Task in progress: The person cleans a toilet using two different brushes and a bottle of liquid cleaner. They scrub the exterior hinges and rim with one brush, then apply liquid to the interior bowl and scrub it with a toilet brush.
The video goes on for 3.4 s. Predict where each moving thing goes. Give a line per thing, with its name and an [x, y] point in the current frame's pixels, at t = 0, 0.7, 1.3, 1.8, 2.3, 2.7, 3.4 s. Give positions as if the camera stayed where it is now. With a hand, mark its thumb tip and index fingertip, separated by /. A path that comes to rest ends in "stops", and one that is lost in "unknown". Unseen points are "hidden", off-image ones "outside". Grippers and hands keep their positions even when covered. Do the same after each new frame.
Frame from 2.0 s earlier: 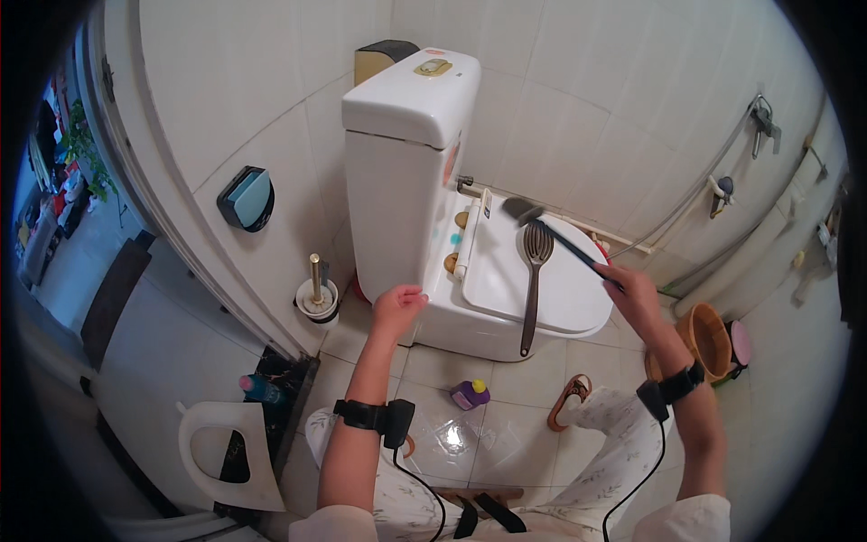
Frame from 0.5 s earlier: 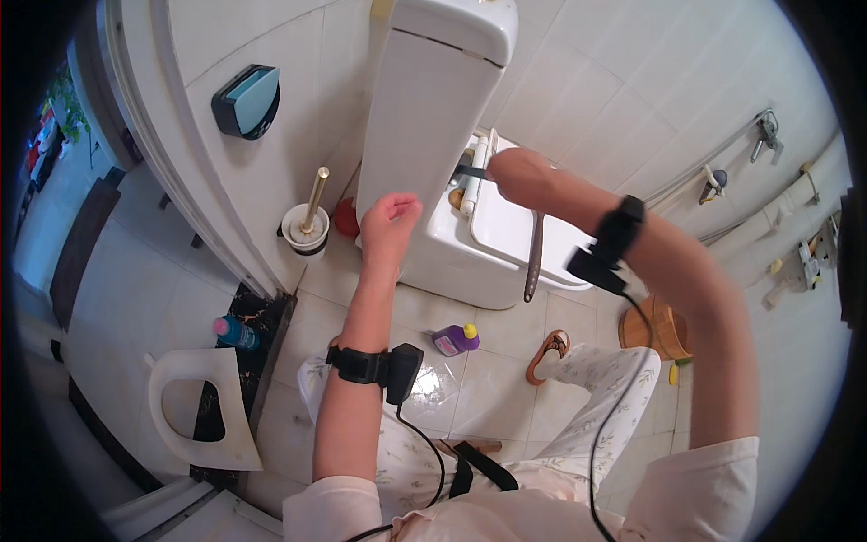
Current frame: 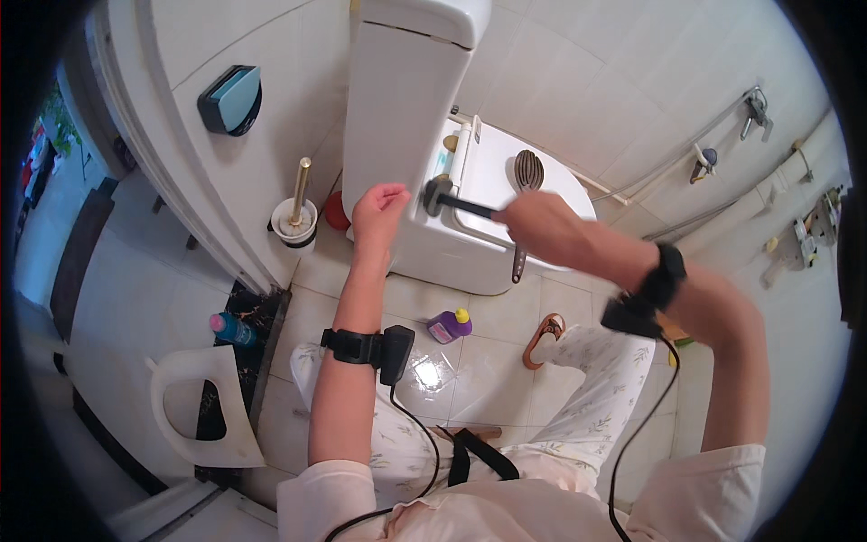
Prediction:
blue-handled brush with grey head: [470, 207] [480, 231] [474, 223] [482, 215] [479, 151] [474, 141] [482, 131]
right hand: [520, 225]/[507, 221] [531, 258]/[520, 246] [525, 253]/[517, 246] [534, 237]/[532, 235] [513, 158]/[514, 161] [500, 154]/[500, 156] [505, 145]/[503, 146]

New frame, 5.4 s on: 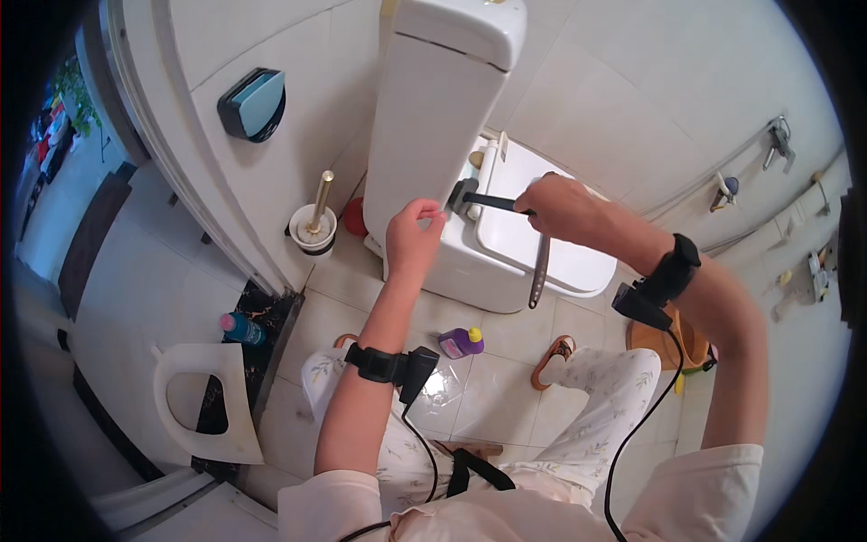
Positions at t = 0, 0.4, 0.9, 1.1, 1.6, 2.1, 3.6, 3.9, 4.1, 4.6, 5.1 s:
blue-handled brush with grey head: [494, 202] [585, 221] [627, 255] [632, 254] [631, 283] [607, 343] [580, 238] [546, 219] [536, 209] [546, 217] [561, 252]
brown brush with slotted oval head: [545, 244] [545, 244] [542, 233] [589, 246] [620, 303] [593, 353] [591, 325] stops
white toilet lid with seat: [539, 233] [539, 233] [539, 233] [539, 233] [539, 233] [542, 225] [513, 93] [486, 86] [488, 87] [496, 91] [510, 90]
left hand: [442, 215]/[436, 207] [490, 264]/[481, 251] [528, 271]/[521, 281] [572, 280]/[565, 290] [613, 327]/[608, 331] [577, 285]/[596, 267] [561, 48]/[587, 30] [521, 26]/[540, 5] [519, 28]/[537, 9] [528, 32]/[546, 13] [454, 205]/[440, 183]
right hand: [540, 215]/[528, 209] [611, 272]/[610, 245] [617, 295]/[612, 285] [619, 284]/[612, 278] [611, 309]/[615, 306] [590, 354]/[597, 357] [595, 279]/[594, 263] [562, 248]/[558, 242] [551, 231]/[547, 227] [564, 258]/[561, 259] [579, 300]/[576, 281]

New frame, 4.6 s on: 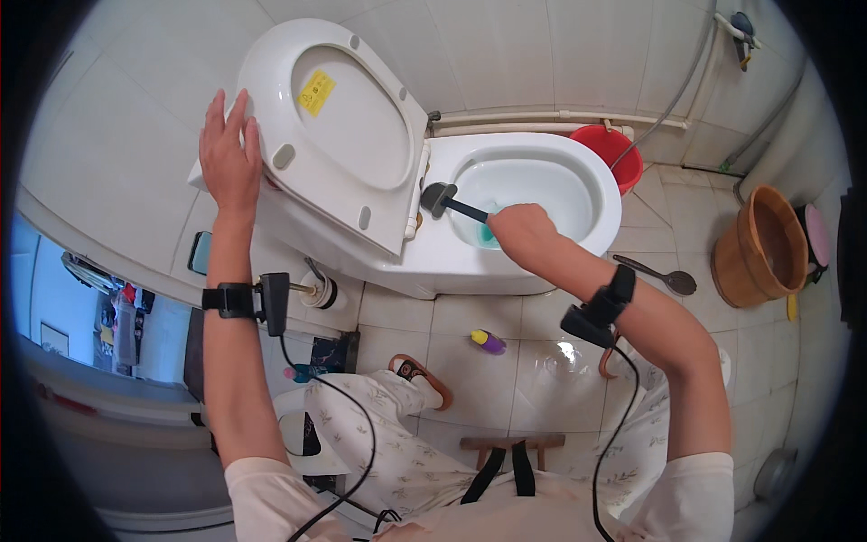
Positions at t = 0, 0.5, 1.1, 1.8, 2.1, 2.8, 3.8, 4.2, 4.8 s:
blue-handled brush with grey head: [465, 209] [479, 247] [429, 286] [440, 230] [438, 285] [439, 181] [462, 236] [349, 181] [320, 116]
left hand: [249, 124]/[246, 95] [351, 253]/[339, 239] [361, 237]/[357, 225] [366, 235]/[360, 221] [363, 241]/[357, 227] [363, 240]/[349, 226] [349, 237]/[348, 226] [337, 236]/[346, 223] [347, 235]/[356, 221]
right hand: [509, 242]/[509, 244] [528, 293]/[518, 271] [472, 337]/[465, 313] [465, 287]/[462, 268] [474, 337]/[468, 313] [457, 217]/[455, 205] [504, 306]/[501, 282] [419, 276]/[406, 245] [395, 202]/[382, 170]

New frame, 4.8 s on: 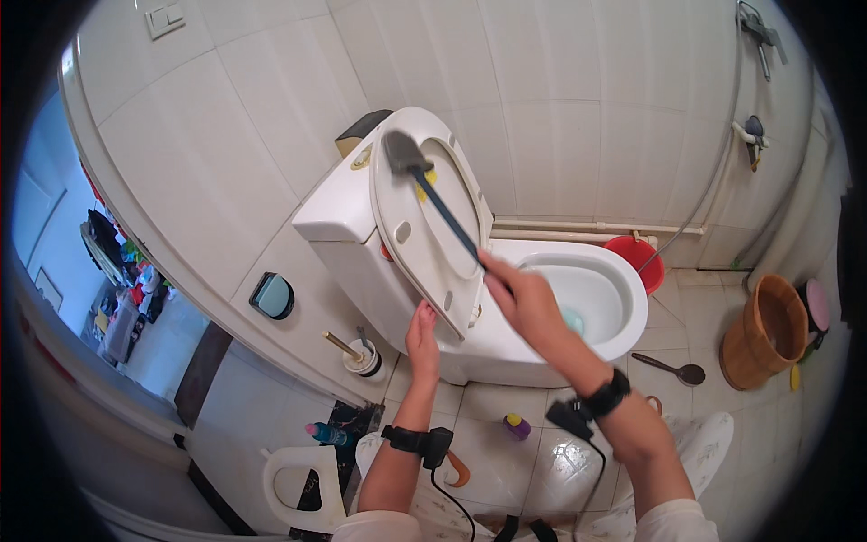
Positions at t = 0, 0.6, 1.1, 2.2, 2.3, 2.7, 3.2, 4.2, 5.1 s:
blue-handled brush with grey head: [440, 206] [434, 163] [454, 156] [453, 233] [459, 268] [505, 344] [485, 362] [490, 361] [505, 363]
right hand: [492, 290]/[484, 262] [471, 236]/[467, 212] [483, 204]/[479, 187] [511, 327]/[498, 297] [516, 352]/[504, 325] [541, 409]/[534, 385] [523, 421]/[518, 397] [514, 416]/[510, 395] [525, 408]/[516, 392]

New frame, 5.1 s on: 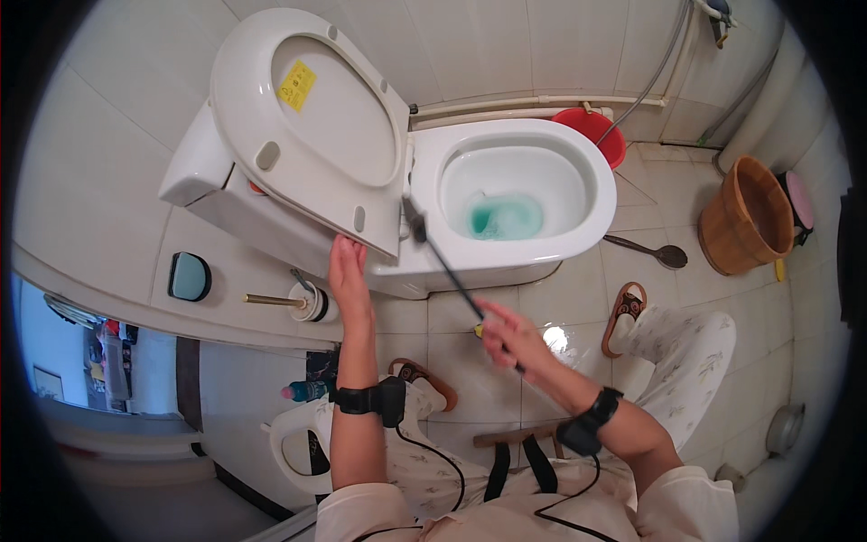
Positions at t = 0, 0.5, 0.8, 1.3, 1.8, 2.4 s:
blue-handled brush with grey head: [454, 278] [466, 301] [460, 302] [467, 292] [518, 274] [521, 270]
left hand: [341, 244]/[344, 231] [341, 239]/[345, 229] [340, 236]/[344, 227] [351, 245]/[356, 237] [427, 250]/[404, 240] [420, 245]/[397, 236]
right hand: [489, 330]/[476, 310] [515, 338]/[498, 324] [504, 334]/[488, 322] [506, 314]/[489, 305] [557, 305]/[540, 291] [563, 305]/[545, 290]

